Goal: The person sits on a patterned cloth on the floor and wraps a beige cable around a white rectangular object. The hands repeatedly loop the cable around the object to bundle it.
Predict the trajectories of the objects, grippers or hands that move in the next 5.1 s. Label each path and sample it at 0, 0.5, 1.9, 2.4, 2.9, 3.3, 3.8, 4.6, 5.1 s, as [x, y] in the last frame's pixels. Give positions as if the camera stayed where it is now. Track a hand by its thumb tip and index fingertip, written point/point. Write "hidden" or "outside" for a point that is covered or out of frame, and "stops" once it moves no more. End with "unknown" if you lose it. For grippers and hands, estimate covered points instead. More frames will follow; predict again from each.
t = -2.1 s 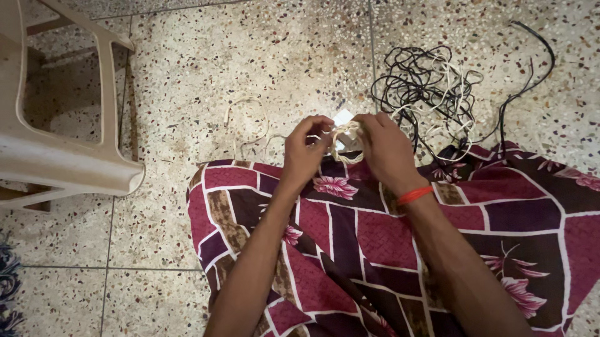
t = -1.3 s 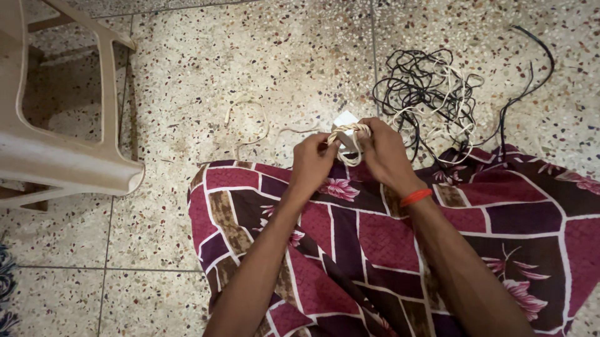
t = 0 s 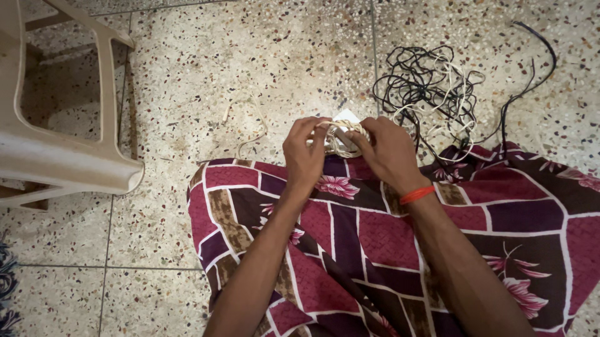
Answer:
left hand: [324, 125]/[328, 119] [318, 125]/[317, 129] [312, 131]/[308, 149] [333, 164]/[323, 165] [322, 137]/[321, 142] [339, 168]/[318, 179] [318, 138]/[334, 126] [295, 122]/[276, 120] [306, 140]/[280, 131]
right hand: [350, 135]/[362, 132] [355, 128]/[357, 115] [361, 130]/[360, 118] [362, 133]/[362, 119] [363, 133]/[360, 121] [362, 134]/[361, 121] [361, 134]/[358, 121] [354, 135]/[360, 127] [354, 134]/[357, 126]

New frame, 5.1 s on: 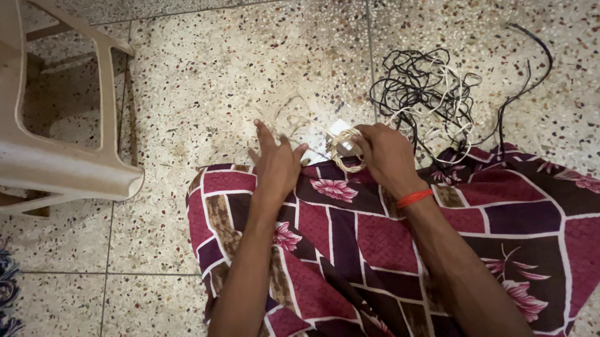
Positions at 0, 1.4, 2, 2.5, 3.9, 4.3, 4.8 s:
left hand: [306, 145]/[281, 136] [337, 149]/[345, 135] [333, 132]/[332, 126] [333, 134]/[332, 127] [348, 160]/[346, 123] [354, 159]/[345, 127] [348, 151]/[342, 130]

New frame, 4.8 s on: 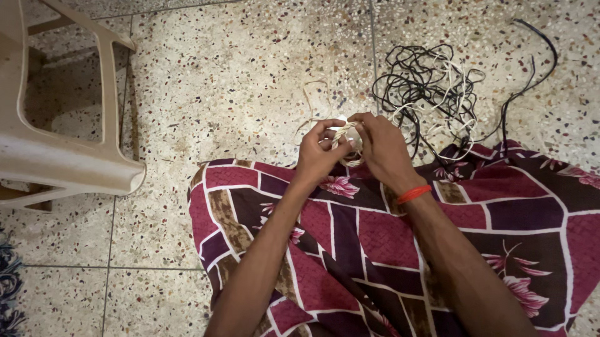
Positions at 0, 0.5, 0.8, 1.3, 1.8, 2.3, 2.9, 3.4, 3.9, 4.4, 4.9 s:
left hand: [349, 146]/[342, 125] [347, 152]/[346, 142] [343, 155]/[349, 144] [347, 137]/[340, 116] [325, 123]/[326, 120] [331, 125]/[336, 119] [338, 132]/[344, 122] [332, 128]/[341, 121] [326, 130]/[327, 116] [326, 138]/[326, 145] [327, 176]/[329, 152]
right hand: [358, 126]/[352, 120] [359, 126]/[352, 122] [358, 127]/[353, 122] [357, 126]/[353, 116] [364, 133]/[359, 117] [365, 136]/[349, 117] [357, 135]/[353, 118] stops

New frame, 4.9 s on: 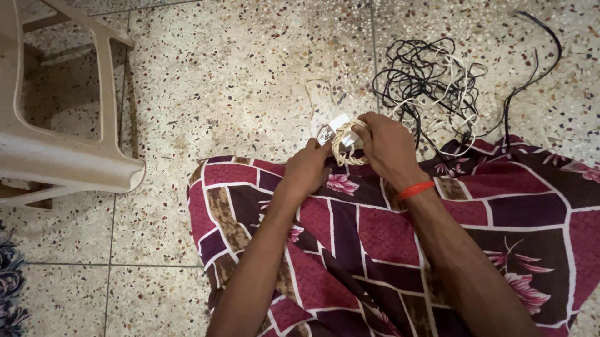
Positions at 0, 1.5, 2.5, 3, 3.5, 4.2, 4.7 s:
left hand: [329, 172]/[330, 148] [329, 132]/[326, 118] [337, 154]/[318, 161] [311, 117]/[313, 132] [336, 150]/[318, 151] [319, 130]/[326, 127] [324, 138]/[306, 133]

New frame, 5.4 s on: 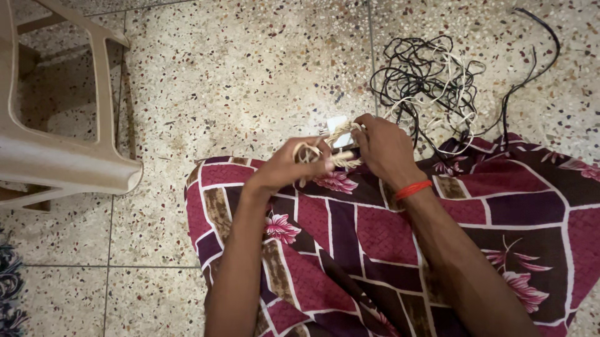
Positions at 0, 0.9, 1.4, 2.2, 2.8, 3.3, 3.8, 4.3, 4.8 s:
left hand: [330, 169]/[326, 167] [311, 137]/[309, 108] [322, 129]/[325, 125] [326, 131]/[332, 121] [328, 129]/[324, 126] [332, 148]/[329, 119] [328, 156]/[333, 117] [339, 160]/[336, 119] [329, 143]/[329, 119]
right hand: [355, 131]/[360, 124] [349, 131]/[350, 123] [342, 135]/[341, 126] [344, 133]/[342, 122] [346, 132]/[344, 122] [348, 133]/[344, 120] [344, 133]/[343, 121] [345, 131]/[345, 119] [341, 138]/[336, 114]

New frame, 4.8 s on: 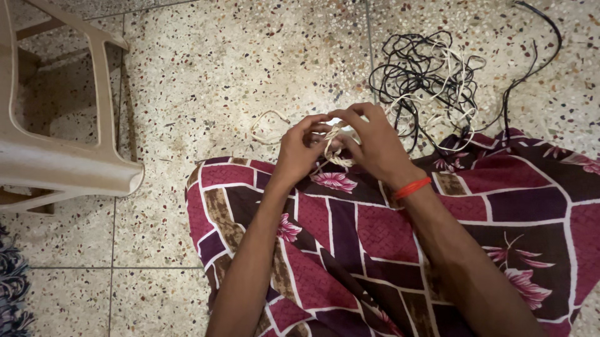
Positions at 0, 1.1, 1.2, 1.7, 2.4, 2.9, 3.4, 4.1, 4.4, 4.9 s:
beige cable with white plug adapter: [339, 145] [341, 147] [339, 148] [336, 148] [340, 138] [340, 136] [336, 135] [346, 137] [350, 135] [346, 131]
left hand: [328, 142]/[328, 117] [329, 133]/[326, 143] [322, 124]/[322, 143] [320, 124]/[321, 137] [333, 141]/[330, 118] [324, 125]/[325, 116] [308, 116]/[313, 110] [327, 133]/[322, 122] [336, 140]/[332, 138] [326, 135]/[324, 132]
right hand: [340, 136]/[334, 112] [343, 134]/[350, 125] [344, 135]/[349, 126] [341, 137]/[336, 124] [350, 129]/[354, 121] [354, 132]/[361, 123] [344, 143]/[341, 132] [349, 123]/[346, 119] [357, 110]/[355, 108] [381, 98]/[394, 88]

